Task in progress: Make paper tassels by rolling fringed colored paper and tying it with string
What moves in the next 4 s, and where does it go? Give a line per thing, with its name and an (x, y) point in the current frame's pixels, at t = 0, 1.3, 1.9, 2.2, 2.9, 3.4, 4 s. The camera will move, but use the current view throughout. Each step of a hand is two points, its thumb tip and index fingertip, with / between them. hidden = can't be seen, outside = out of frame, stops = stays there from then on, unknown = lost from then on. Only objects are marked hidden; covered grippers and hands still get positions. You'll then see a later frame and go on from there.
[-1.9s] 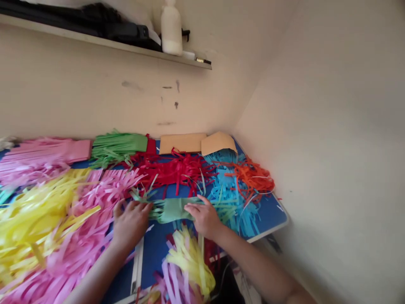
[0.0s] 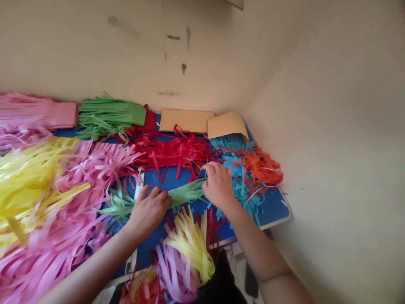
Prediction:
light green fringed paper tassel: (185, 193) (172, 192) stops
left hand: (165, 202)/(169, 204) (162, 194)/(157, 198) (166, 195)/(170, 195) (156, 203)/(165, 200) (162, 200)/(163, 201) (162, 195)/(161, 195) (170, 195)/(173, 198)
right hand: (201, 184)/(197, 174) (183, 185)/(185, 184) (177, 193)/(178, 189) (186, 192)/(187, 193) (187, 191)/(191, 191) (189, 189)/(190, 187) (179, 194)/(180, 193)

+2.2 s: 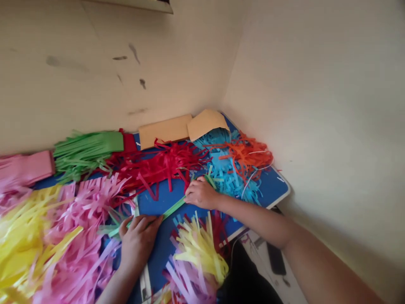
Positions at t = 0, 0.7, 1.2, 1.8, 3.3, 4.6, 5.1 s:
light green fringed paper tassel: (173, 209) (174, 209) (174, 208) (172, 209) (176, 207) (95, 236) (141, 234)
left hand: (156, 223)/(165, 217) (161, 219)/(163, 219) (160, 214)/(160, 214) (168, 211)/(172, 213) (170, 211)/(175, 214) (123, 231)/(129, 228) (167, 210)/(168, 211)
right hand: (184, 202)/(185, 203) (185, 201)/(189, 199) (186, 199)/(187, 196) (177, 207)/(177, 206) (181, 209)/(183, 209) (184, 185)/(183, 187) (196, 186)/(191, 185)

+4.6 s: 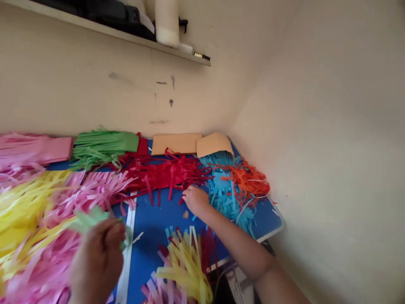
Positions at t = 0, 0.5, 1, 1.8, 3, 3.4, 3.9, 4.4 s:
light green fringed paper tassel: (101, 223) (137, 233) (140, 231) (149, 233) (159, 232) (160, 232) (168, 224) (166, 230)
left hand: (126, 225)/(130, 224) (166, 215)/(166, 217) (167, 221)/(167, 224) (175, 231)/(176, 230) (179, 239)/(180, 233) (177, 240)/(181, 238) (176, 244)/(187, 241) (183, 236)/(184, 239)
right hand: (184, 196)/(182, 197) (195, 199)/(191, 197) (182, 233)/(179, 233) (180, 231)/(181, 226) (183, 233)/(181, 235) (184, 235)/(181, 237) (186, 235)/(184, 234) (189, 235)/(186, 235)

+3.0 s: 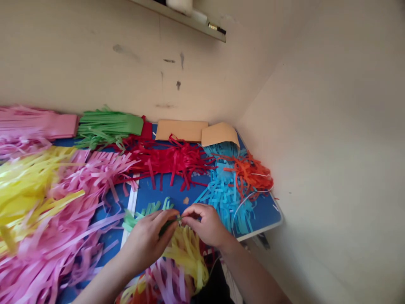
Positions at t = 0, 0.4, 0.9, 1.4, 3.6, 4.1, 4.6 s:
light green fringed paper tassel: (158, 215) (160, 215) (168, 208) (166, 213) hidden hidden (156, 255)
white string: (242, 203) (242, 203) (242, 203) (242, 203) (239, 198) (240, 207) (214, 203)
left hand: (178, 223)/(179, 217) (176, 223)/(179, 223) (174, 227)/(185, 226) (182, 221)/(183, 223) unknown
right hand: (182, 218)/(180, 220) (183, 220)/(180, 221) (184, 220)/(183, 219) (187, 220)/(185, 220) (260, 171)/(256, 172) (254, 183)/(251, 185) (173, 230)/(173, 233)

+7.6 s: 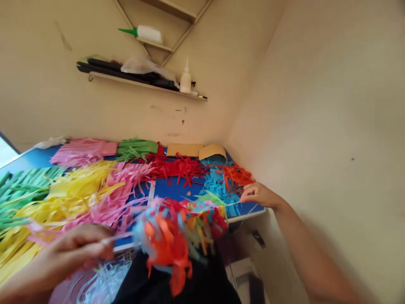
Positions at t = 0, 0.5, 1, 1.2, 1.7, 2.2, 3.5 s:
light green fringed paper tassel: (212, 203) (234, 217) (238, 215) (242, 223) (256, 235) (268, 246) (252, 210)
multicolored bunch of paper tassels: (180, 232) (202, 232) (205, 223) (214, 238) (207, 249) (233, 248) (242, 221)
white string: (231, 203) (239, 199) (235, 206) (219, 209) (232, 220) (256, 228) (263, 237)
right hand: (239, 198)/(241, 201) (244, 189)/(244, 191) (238, 199)/(240, 205) (225, 201)/(228, 208) (244, 223)/(237, 209) (260, 224)/(258, 224) (265, 234)/(260, 235)

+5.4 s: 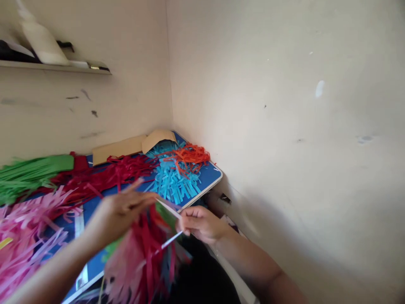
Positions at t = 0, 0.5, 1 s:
right hand: (185, 221)/(188, 231) (259, 235)/(266, 241) (185, 225)/(181, 197)

